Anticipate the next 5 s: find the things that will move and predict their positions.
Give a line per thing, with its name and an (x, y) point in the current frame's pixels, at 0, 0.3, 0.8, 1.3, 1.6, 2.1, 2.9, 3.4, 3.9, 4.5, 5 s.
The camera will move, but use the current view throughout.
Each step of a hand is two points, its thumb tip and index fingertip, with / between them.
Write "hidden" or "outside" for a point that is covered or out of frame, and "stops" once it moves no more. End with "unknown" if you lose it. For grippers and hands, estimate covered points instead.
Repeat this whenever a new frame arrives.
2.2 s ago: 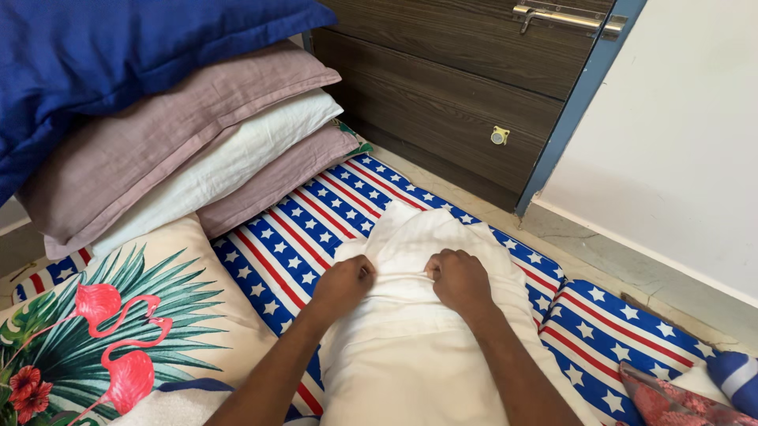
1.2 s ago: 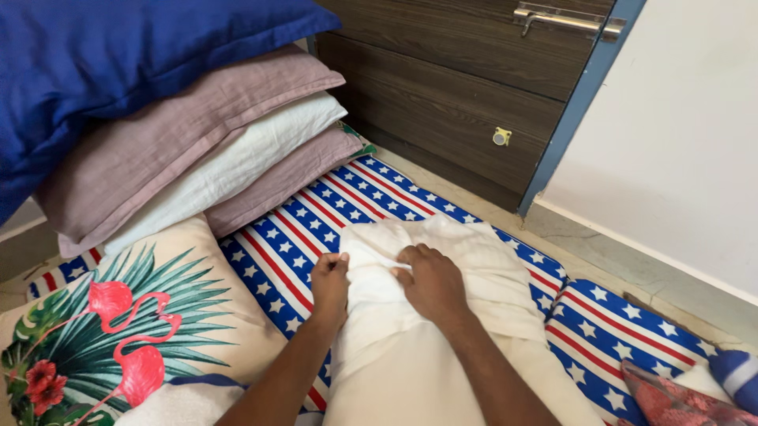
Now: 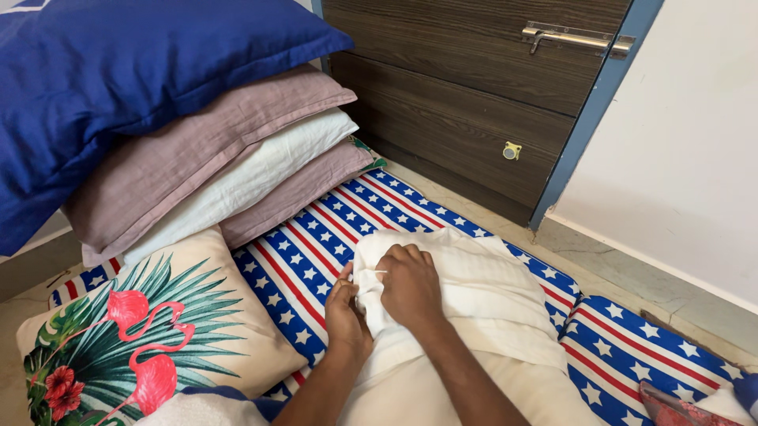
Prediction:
white pillowcase: (452, 298) (450, 303) (448, 303) (447, 297) (446, 300) (444, 303) (441, 303) (442, 303) (440, 301) (435, 305) (429, 304)
cream pillow: (462, 388) (460, 393) (457, 394) (458, 386) (457, 391) (455, 390) (451, 395) (452, 395) (447, 385) (443, 392) (441, 392)
left hand: (355, 284)/(356, 281) (350, 285)/(358, 284) (372, 281)/(366, 272) (350, 293)/(353, 291) (353, 296)/(350, 298) (367, 292)/(354, 282) (364, 293)/(370, 294) (378, 298)/(379, 285) (374, 302)/(373, 299) stops
right hand: (380, 276)/(379, 272) (386, 268)/(390, 251) (397, 274)/(394, 277) (388, 282)/(381, 267) (393, 286)/(387, 288) (384, 284)/(382, 269) (392, 285)/(385, 285) (394, 286)/(390, 287) (411, 284)/(404, 278) (421, 290)/(411, 277) (432, 292)/(432, 285)

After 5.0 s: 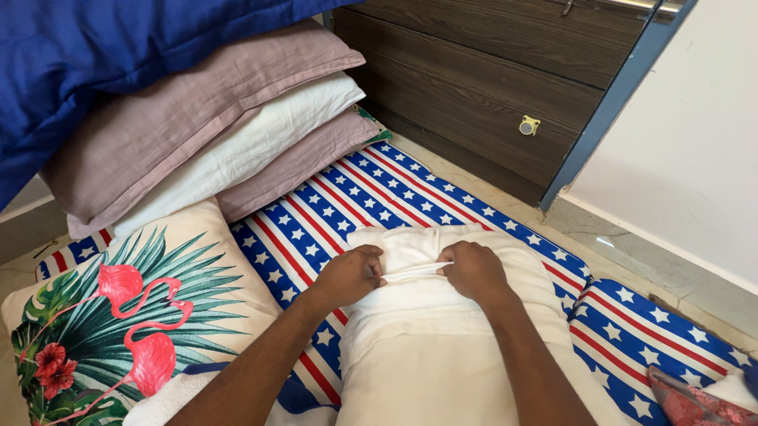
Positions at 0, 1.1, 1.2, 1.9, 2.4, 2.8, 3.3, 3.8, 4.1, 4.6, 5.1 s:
white pillowcase: (438, 286) (446, 283) (445, 284) (453, 284) (456, 284) (452, 284) stops
left hand: (383, 283)/(376, 283) (393, 283)/(398, 273) (392, 284)/(397, 273) (415, 276)/(414, 267) (416, 275)/(417, 264) (418, 276)/(415, 272) (414, 262)/(411, 249) (420, 260)/(425, 257) stops
right hand: (441, 274)/(441, 266) (478, 269)/(476, 260) (478, 276)/(478, 267) (511, 275)/(510, 268) (527, 281)/(528, 266) (543, 287)/(542, 289) (497, 254)/(497, 245) (518, 275)/(511, 275) (521, 273)/(523, 257) (540, 301)/(545, 305) (498, 257)/(497, 251)

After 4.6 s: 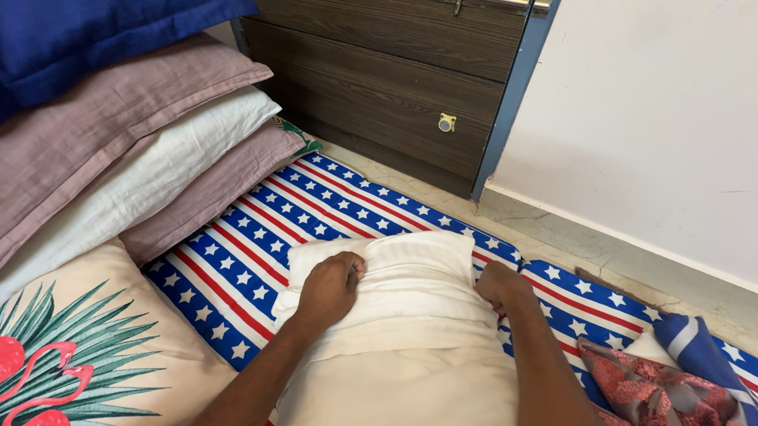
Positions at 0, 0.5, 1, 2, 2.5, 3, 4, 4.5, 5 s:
left hand: (359, 273)/(361, 271) (355, 272)/(357, 269) (355, 273)/(357, 272) (348, 265)/(353, 258) (318, 266)/(321, 267) (309, 260)/(314, 261) (283, 273)/(285, 285) (288, 301)/(291, 297) (295, 322)/(293, 329)
right hand: (482, 289)/(488, 292) (434, 253)/(433, 248) (451, 269)/(454, 269) (404, 253)/(400, 253) (385, 265)/(381, 264) (345, 279)/(347, 260) (350, 274)/(345, 274) (312, 314)/(312, 266) (335, 304)/(320, 293)

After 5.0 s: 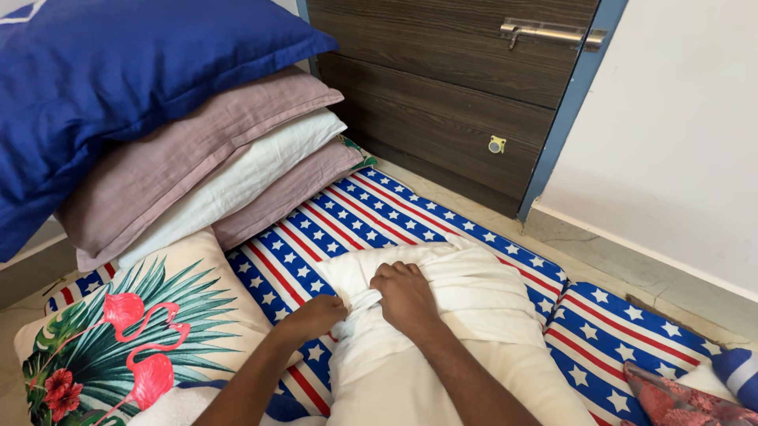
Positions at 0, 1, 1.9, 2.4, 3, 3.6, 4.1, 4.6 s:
white pillowcase: (432, 296) (433, 291) (435, 299) (439, 297) (436, 300) (441, 304) (428, 243) (414, 255)
cream pillow: (443, 383) (442, 377) (444, 385) (449, 389) (444, 393) (453, 397) (449, 362) (436, 349)
left hand: (347, 313)/(344, 320) (409, 308)/(411, 283) (409, 309)/(410, 285) (410, 311)/(409, 287) (410, 311)/(408, 285) (412, 315)/(395, 278) (372, 266)/(332, 253) (355, 282)/(338, 267)
right hand: (385, 299)/(372, 288) (500, 283)/(511, 280) (507, 287)/(514, 286) (549, 370)/(539, 368) (516, 293)/(509, 292) (523, 325)/(539, 318) (509, 262)/(530, 241) (391, 269)/(385, 243)

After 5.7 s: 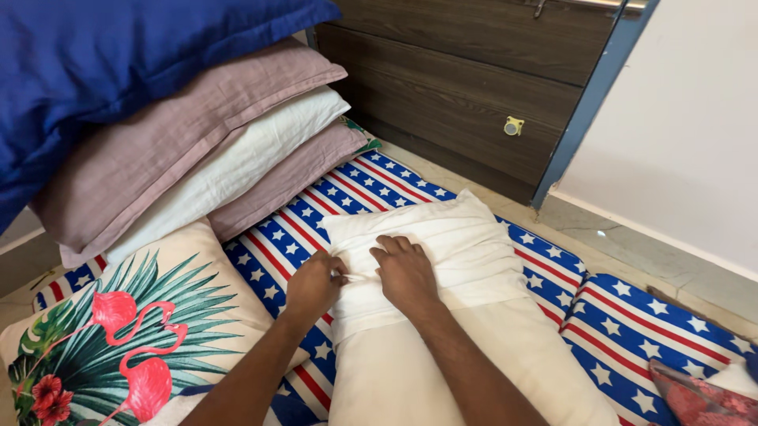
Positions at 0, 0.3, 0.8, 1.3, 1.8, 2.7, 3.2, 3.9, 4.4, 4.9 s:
white pillowcase: (422, 260) (422, 263) (416, 258) (417, 257) (418, 262) (416, 267) (419, 267) (449, 197) (390, 191) (386, 228)
cream pillow: (448, 355) (450, 365) (446, 355) (450, 357) (446, 366) (439, 375) (438, 370) (508, 324) (433, 317) (368, 329)
left hand: (345, 281)/(343, 273) (340, 282)/(340, 281) (347, 288)/(345, 268) (358, 294)/(363, 262) (377, 284)/(389, 273) (376, 290)/(387, 281) (377, 292)/(384, 283) (396, 271)/(395, 252) (331, 226)/(362, 214) (311, 238)/(324, 233)
right hand: (379, 271)/(372, 252) (388, 263)/(382, 267) (381, 270)/(380, 270) (398, 285)/(388, 288) (434, 263)/(432, 262) (468, 274)/(468, 277) (503, 280)/(495, 253) (510, 216)/(507, 188) (357, 235)/(363, 218) (449, 305)/(489, 318)

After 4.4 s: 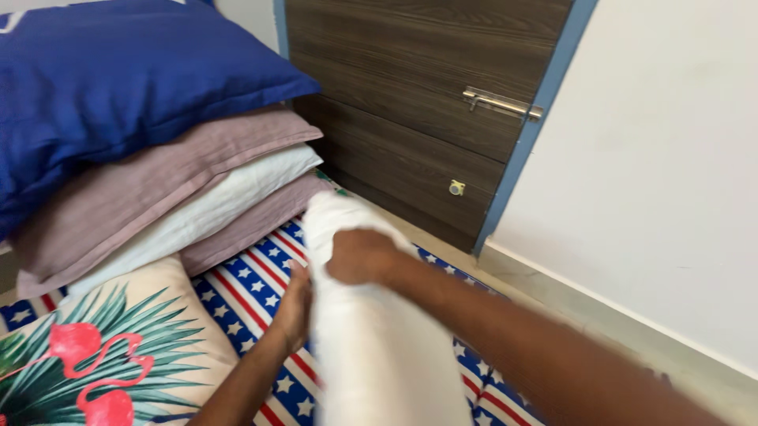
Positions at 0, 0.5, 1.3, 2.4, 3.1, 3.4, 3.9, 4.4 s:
white pillowcase: (353, 237) (347, 270) (396, 295) (399, 305) (399, 307) (401, 306) (397, 310) (395, 312)
cream pillow: (385, 346) (326, 364) (415, 382) (423, 387) (428, 393) (424, 393) (422, 399) (416, 407)
left hand: (301, 264)/(327, 256) (279, 276)/(290, 273) (342, 347)/(314, 289) (337, 328)/(333, 301) (325, 355)/(326, 354) (354, 325)/(351, 319) (356, 334)/(371, 322) (354, 336)/(365, 338)
right hand: (324, 272)/(329, 258) (400, 340)/(434, 353) (483, 311)/(484, 309) (359, 318)/(353, 296) (365, 335)/(357, 339) (390, 309)/(380, 295) (397, 328)/(397, 326) (431, 312)/(428, 306)

